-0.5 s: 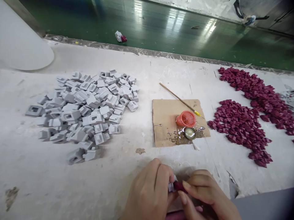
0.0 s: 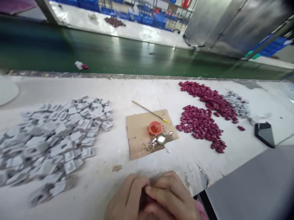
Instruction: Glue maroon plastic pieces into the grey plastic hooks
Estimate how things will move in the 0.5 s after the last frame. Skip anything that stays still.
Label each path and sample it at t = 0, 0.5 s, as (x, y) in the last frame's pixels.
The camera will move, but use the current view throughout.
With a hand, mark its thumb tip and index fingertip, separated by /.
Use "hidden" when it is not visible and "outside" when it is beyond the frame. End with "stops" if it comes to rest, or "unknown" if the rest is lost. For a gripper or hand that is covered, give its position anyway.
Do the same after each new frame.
grey plastic hook: (135, 135) (125, 87)
right hand: (152, 206)/(150, 194) (205, 143)/(209, 130)

